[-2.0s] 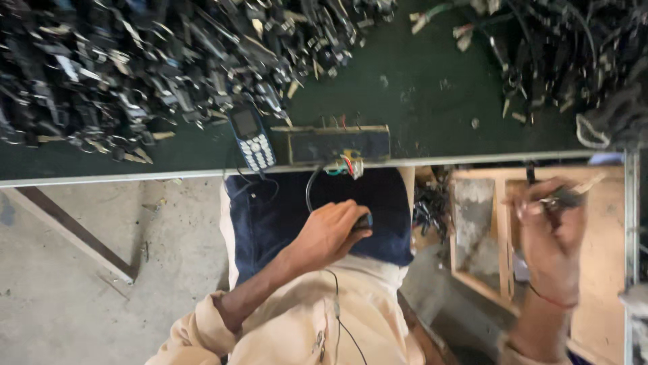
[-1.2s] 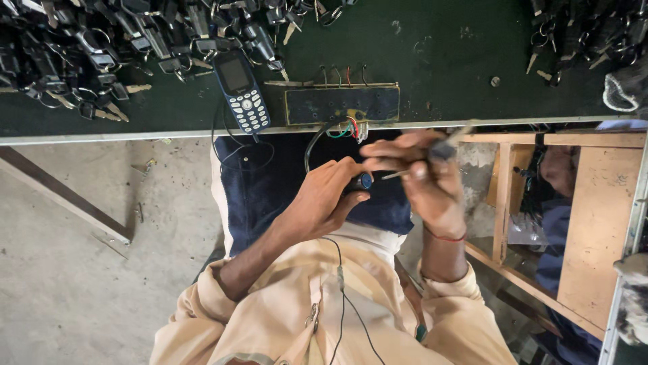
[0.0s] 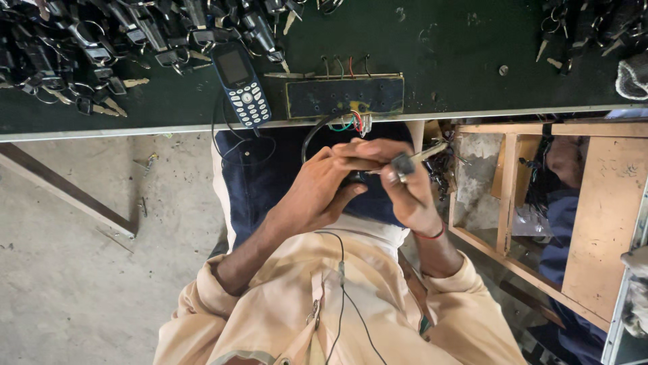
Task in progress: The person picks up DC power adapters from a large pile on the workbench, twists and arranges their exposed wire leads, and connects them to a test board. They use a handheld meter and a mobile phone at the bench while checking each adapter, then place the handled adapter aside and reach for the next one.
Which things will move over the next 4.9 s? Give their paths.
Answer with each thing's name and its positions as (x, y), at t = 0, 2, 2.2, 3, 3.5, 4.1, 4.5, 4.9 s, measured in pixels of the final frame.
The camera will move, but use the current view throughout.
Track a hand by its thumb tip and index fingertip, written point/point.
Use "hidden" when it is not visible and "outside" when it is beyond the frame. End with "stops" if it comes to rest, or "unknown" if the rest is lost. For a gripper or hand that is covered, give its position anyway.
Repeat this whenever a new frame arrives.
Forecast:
right hand: (390, 169)/(370, 147) (495, 142)/(489, 125) (491, 140)/(483, 126) (445, 134)/(437, 125) (442, 132)/(435, 121) (482, 123)/(478, 106) outside outside

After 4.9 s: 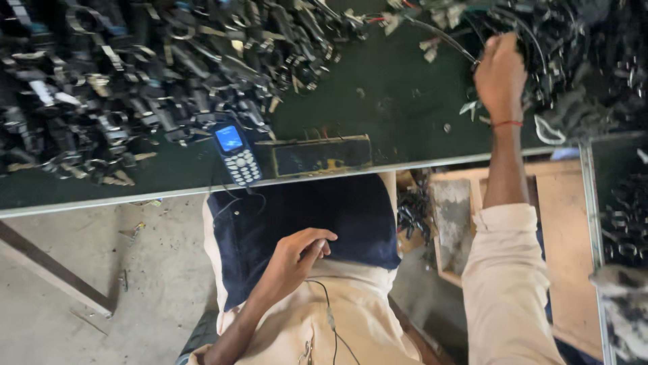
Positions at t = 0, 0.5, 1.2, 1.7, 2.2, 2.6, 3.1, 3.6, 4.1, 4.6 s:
black ignition switch with wire leads: (480, 63) (340, 204) (333, 221) (340, 217) (350, 214) (359, 208) (353, 209) (351, 214) (341, 219) (346, 216)
small round metal piece: (447, 128) (447, 128) (428, 122) (439, 118) (451, 113) stops
left hand: (323, 243)/(332, 237) (341, 158)/(359, 151) (335, 219)/(352, 213) (342, 220)/(361, 207) (344, 219)/(356, 216) (362, 213)/(371, 199) (359, 210)/(366, 206) (352, 218)/(357, 218) (335, 217)/(338, 216) (346, 203)/(358, 206)
right hand: (490, 39)/(494, 42) (343, 224)/(338, 228) (429, 126)/(433, 119) (443, 128)/(453, 109) (389, 205)/(385, 184) (399, 194)/(389, 189) (388, 198)/(378, 196) (384, 200)/(376, 198) (375, 198)/(357, 206) (386, 194)/(375, 190)

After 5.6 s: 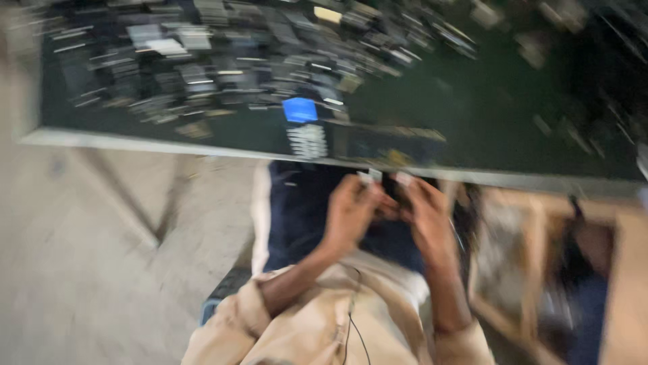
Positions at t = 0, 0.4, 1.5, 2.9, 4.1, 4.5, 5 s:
black ignition switch with wire leads: (385, 201) (397, 199) (383, 210) (374, 214) (371, 212) (368, 210) (355, 214)
left hand: (379, 188)/(380, 188) (378, 165)/(386, 163) (388, 184)/(381, 191) (379, 179)/(376, 181) (371, 176)/(367, 182) (370, 173)/(361, 183) (372, 165)/(372, 178)
right hand: (411, 187)/(399, 185) (380, 216)/(370, 214) (416, 183)/(398, 192) (389, 178)/(381, 180) (391, 177)/(385, 179) (393, 177)/(384, 179) (362, 230)/(358, 222)

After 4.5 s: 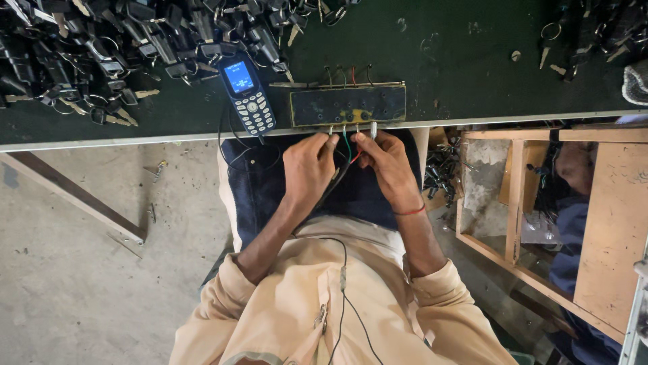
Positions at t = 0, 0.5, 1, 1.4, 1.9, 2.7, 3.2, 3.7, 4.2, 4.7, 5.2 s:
black ignition switch with wire leads: (340, 177) (328, 182) (370, 191) (368, 198) (368, 202) (368, 213) (364, 219) (362, 212) (361, 213) (360, 213) (366, 214)
left hand: (335, 137)/(327, 149) (337, 128)/(340, 143) (360, 204)/(371, 169) (371, 210)/(365, 195) (363, 212)/(363, 196) (368, 221)/(372, 206) (362, 225)/(370, 213) (362, 217)/(367, 207) (358, 221)/(366, 207) (357, 220)/(365, 207) (364, 223)/(373, 206)
right hand: (363, 138)/(354, 141) (339, 198)/(334, 190) (376, 185)/(372, 182) (388, 203)/(379, 190) (372, 195)/(376, 209) (381, 130)/(366, 135) (359, 136)/(355, 141) (360, 134)/(355, 137) (361, 139)/(356, 139) (359, 137)/(352, 139) (376, 124)/(368, 131)

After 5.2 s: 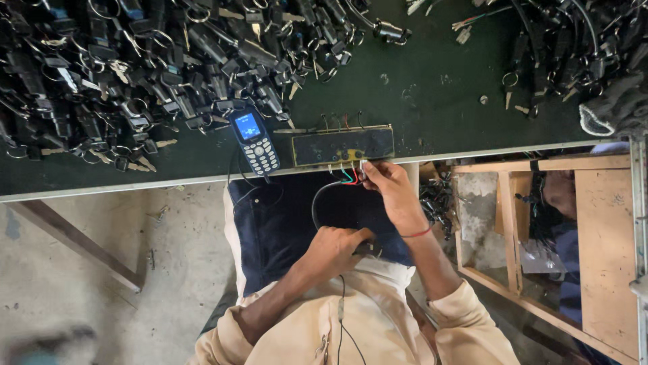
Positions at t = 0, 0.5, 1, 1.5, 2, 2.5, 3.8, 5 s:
black ignition switch with wire leads: (364, 247) (376, 235) (381, 219) (382, 228) (379, 218) (375, 220) (355, 222) (347, 225)
black-headed keys on a ring: (378, 251) (398, 223) (405, 210) (402, 221) (403, 216) (402, 218) (505, 195) (400, 226)
left hand: (363, 256)/(371, 239) (373, 255)/(379, 220) (376, 237)/(378, 205) (372, 238)/(367, 235) (372, 233)/(369, 197) (371, 234)/(370, 219) (370, 220)/(375, 207) (360, 227)/(365, 216)
right hand: (368, 164)/(361, 170) (403, 167)/(384, 166) (401, 216)/(394, 196) (401, 232)/(390, 211) (399, 230)/(392, 203) (400, 229)/(400, 222) (507, 196)/(486, 182) (380, 223)/(376, 213)

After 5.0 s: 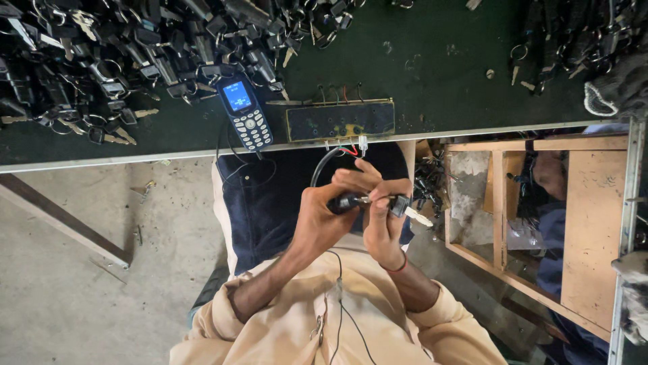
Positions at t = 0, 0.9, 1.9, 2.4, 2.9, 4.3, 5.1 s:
black ignition switch with wire leads: (342, 203) (373, 210) hidden hidden hidden hidden hidden
black-headed keys on a ring: (399, 206) (401, 179) hidden hidden hidden hidden hidden
black ignition switch with wire leads: hidden hidden hidden hidden outside (356, 208) (346, 206)
left hand: (356, 205)/(362, 194) (386, 232)/(378, 194) (284, 116)/(308, 95) (335, 227)/(356, 218) (348, 210)/(363, 192) (367, 215)/(373, 198) (363, 204)/(361, 199)
right hand: (379, 203)/(375, 192) (392, 184)/(379, 165) (486, 130)/(478, 122) unknown

